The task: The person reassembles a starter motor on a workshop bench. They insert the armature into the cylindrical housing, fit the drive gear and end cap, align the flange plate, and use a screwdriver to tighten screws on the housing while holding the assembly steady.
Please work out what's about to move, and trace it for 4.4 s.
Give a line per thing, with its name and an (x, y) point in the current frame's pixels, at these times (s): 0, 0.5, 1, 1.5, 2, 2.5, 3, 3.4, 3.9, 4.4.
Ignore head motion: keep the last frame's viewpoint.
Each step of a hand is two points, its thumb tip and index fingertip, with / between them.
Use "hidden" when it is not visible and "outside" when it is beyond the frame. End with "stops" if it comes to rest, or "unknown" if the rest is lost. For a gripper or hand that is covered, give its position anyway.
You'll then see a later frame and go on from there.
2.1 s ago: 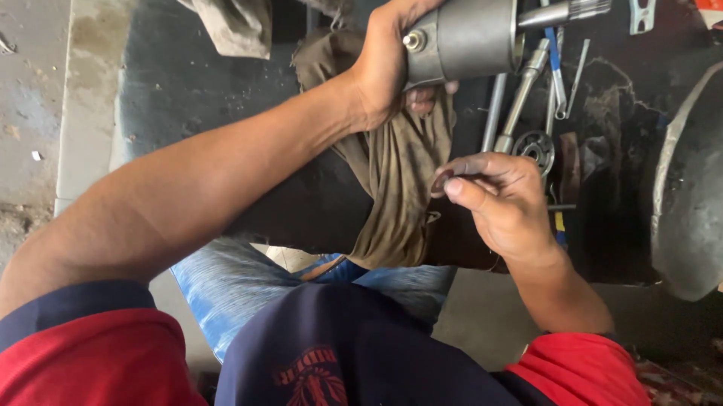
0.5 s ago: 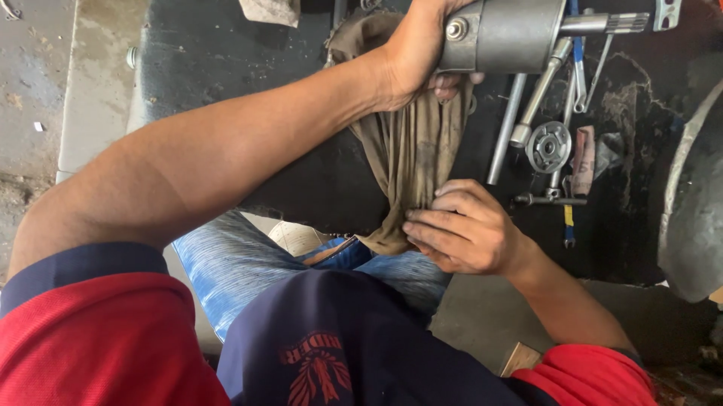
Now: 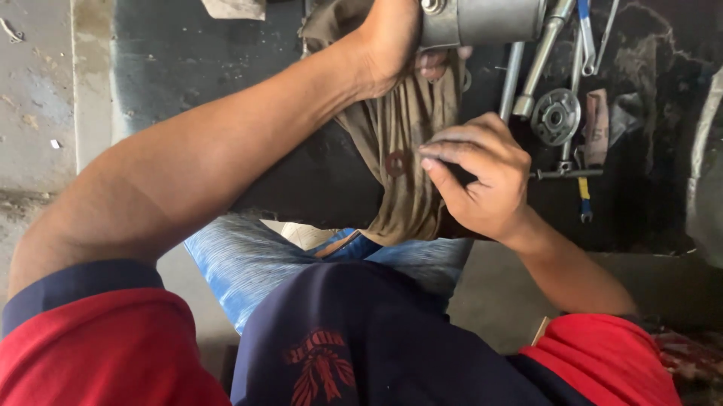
grey starter motor housing with shaft: (486, 16) (483, 25) (479, 22) (473, 7) outside (460, 8) (450, 8) (454, 23) (454, 28) (452, 30)
dark red fibre washer: (396, 164) (407, 169) (454, 141) (517, 102) (606, 48) (587, 63) (602, 38) (606, 32) (584, 27) (548, 32)
left hand: outside/(464, 32) outside/(461, 37) outside/(455, 34) outside/(468, 10) outside/(478, 18) outside/(478, 20) outside/(475, 18) outside/(472, 36) outside/(469, 39) outside/(465, 43)
right hand: (425, 156)/(427, 146) (402, 186)/(402, 174) (421, 210)/(414, 188) (460, 218)/(463, 219) (594, 68)/(644, 33) (611, 75)/(610, 62) (623, 49)/(614, 51) (611, 59)/(644, 13) (586, 50)/(614, 7) (555, 53)/(573, 16)

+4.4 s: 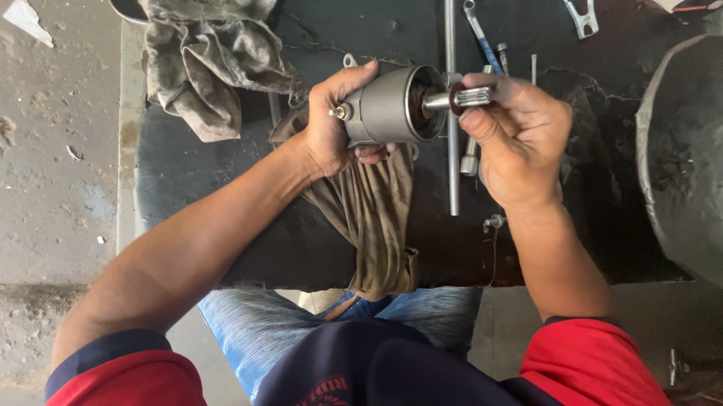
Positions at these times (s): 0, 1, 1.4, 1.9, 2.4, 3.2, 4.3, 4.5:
grey starter motor housing with shaft: (389, 106) (379, 89) (376, 85) (372, 80) (363, 74) (385, 72) stops
thin steel washer: (413, 151) hidden hidden (428, 146) (347, 166) hidden hidden hidden
brown rag: (371, 206) (371, 206) (371, 206) (371, 206) (339, 206) (348, 201) stops
left hand: (368, 56)/(403, 113) (347, 41)/(397, 97) (336, 52)/(388, 101) (321, 49)/(385, 90) (323, 47)/(377, 74) (331, 44)/(379, 86) (325, 40)/(386, 83) (321, 39)/(385, 85)
right hand: (467, 112)/(470, 84) (422, 157)/(423, 139) (412, 156)/(415, 132) (446, 146)/(445, 130) (363, 183)/(351, 170) (376, 205)/(362, 186) (357, 219)/(345, 179) (365, 224)/(349, 187)

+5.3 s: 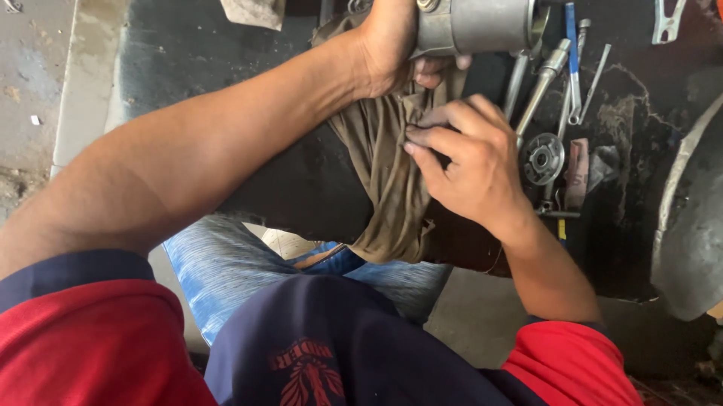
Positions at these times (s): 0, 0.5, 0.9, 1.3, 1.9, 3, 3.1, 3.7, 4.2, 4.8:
grey starter motor housing with shaft: (479, 23) (471, 23) (465, 31) (460, 29) (463, 35) (471, 41) (470, 44) (455, 44) (460, 49) (459, 20)
thin steel washer: (411, 130) (448, 153) (475, 170) (518, 130) (413, 152) (446, 162) (443, 160) (467, 165) (628, 126) (660, 51)
left hand: outside/(464, 40) outside/(467, 39) outside/(461, 43) outside/(463, 41) outside/(453, 44) (446, 0)/(460, 49) outside/(456, 46) outside/(452, 58) outside/(491, 48) outside/(490, 26)
right hand: (410, 141)/(413, 135) (432, 200)/(428, 182) (489, 158)/(484, 153) (519, 143)/(535, 120) (411, 183)/(415, 164) (458, 163)/(456, 144) (459, 161)/(456, 141) (479, 165)/(503, 157) (623, 132)/(686, 116) (638, 51)/outside

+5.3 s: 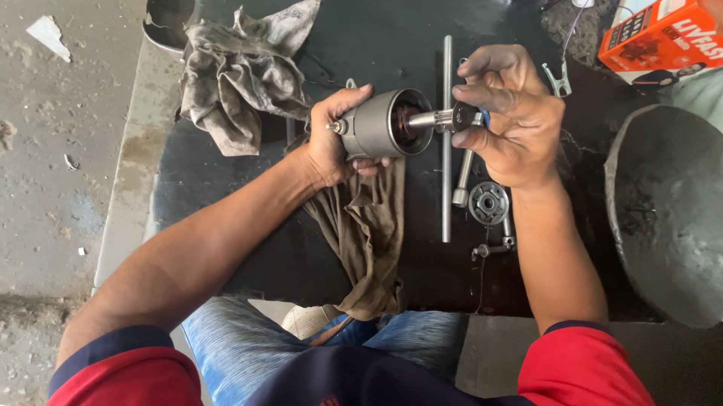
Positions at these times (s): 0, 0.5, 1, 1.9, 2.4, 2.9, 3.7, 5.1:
grey starter motor housing with shaft: (380, 125) (378, 125) (383, 126) (356, 105) (355, 101) (372, 93) (384, 105) (397, 108)
thin steel washer: (461, 117) (430, 121) hidden hidden hidden hidden hidden hidden
round metal end cap: (488, 203) (488, 203) (488, 203) (478, 212) (506, 159) (513, 109) (520, 109) (472, 114)
left hand: (364, 81)/(401, 123) (363, 78)/(400, 126) (367, 80)/(401, 128) (327, 67)/(374, 98) (329, 64)/(370, 89) (353, 58)/(381, 82) (372, 68)/(389, 87) (389, 73)/(390, 100)
right hand: (454, 148)/(461, 100) (432, 149)/(435, 108) (437, 143)/(435, 103) (453, 226)/(489, 189) (486, 177)/(500, 125) (529, 128)/(498, 75) (530, 145)/(513, 80) (471, 146)/(473, 85)

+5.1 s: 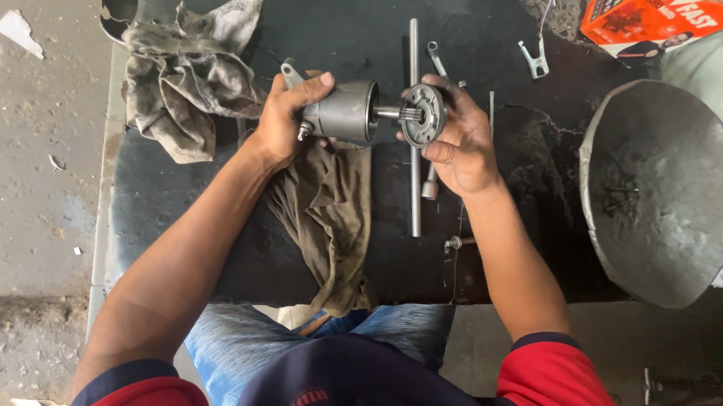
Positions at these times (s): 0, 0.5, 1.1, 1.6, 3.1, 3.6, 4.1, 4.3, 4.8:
grey starter motor housing with shaft: (342, 112) (346, 114) (352, 119) (353, 119) (361, 133) (367, 134) (366, 137) stops
round metal end cap: (423, 115) (418, 115) (408, 127) (407, 128) (397, 140) (403, 140) (401, 141) (396, 142) (394, 145)
left hand: (326, 73)/(336, 101) (333, 80)/(342, 102) (341, 87)/(345, 109) (341, 87)/(343, 110) (350, 105)/(355, 120) (353, 107)/(356, 116) (351, 102)/(357, 123) (346, 91)/(363, 118) (351, 102)/(367, 120)
right hand: (426, 150)/(426, 78) (410, 153)/(420, 83) (388, 160)/(406, 96) (386, 161)/(410, 95) (385, 172)/(404, 111) (385, 177)/(409, 107) (385, 174)/(403, 111) (379, 172)/(395, 125) (374, 171)/(386, 130)

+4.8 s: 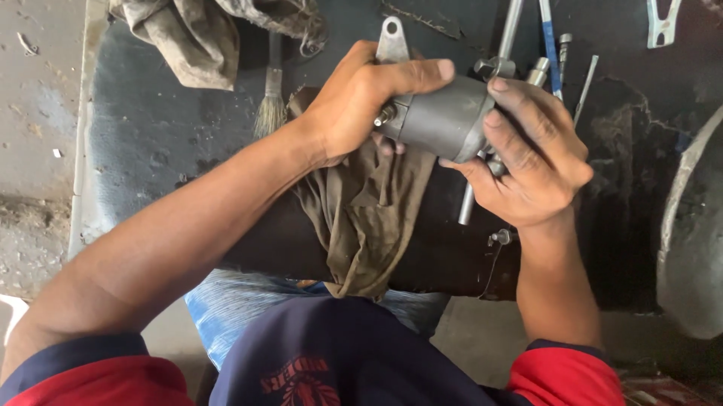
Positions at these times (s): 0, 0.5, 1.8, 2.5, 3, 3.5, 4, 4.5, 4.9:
grey starter motor housing with shaft: (441, 116) (447, 113) (414, 140) (433, 148) (435, 155) (448, 161) (438, 144) (455, 123) (440, 126)
round metal end cap: (479, 132) (489, 124) (446, 180) (470, 178) (468, 189) (490, 193) (481, 169) (505, 130) (486, 146)
left hand: (439, 63)/(443, 85) (446, 65)/(436, 89) (403, 77)/(450, 122) (424, 79)/(456, 140) (428, 91)/(464, 145) (424, 98)/(474, 139) (431, 74)/(467, 126) (456, 95)/(446, 104) (444, 95)/(436, 104)
right hand: (436, 155)/(483, 116) (441, 167)/(504, 84) (399, 210)/(546, 151) (416, 215)/(539, 147) (412, 221)/(526, 173) (421, 201)/(527, 164) (453, 203)/(562, 110) (456, 172)/(507, 82) (451, 177)/(484, 103)

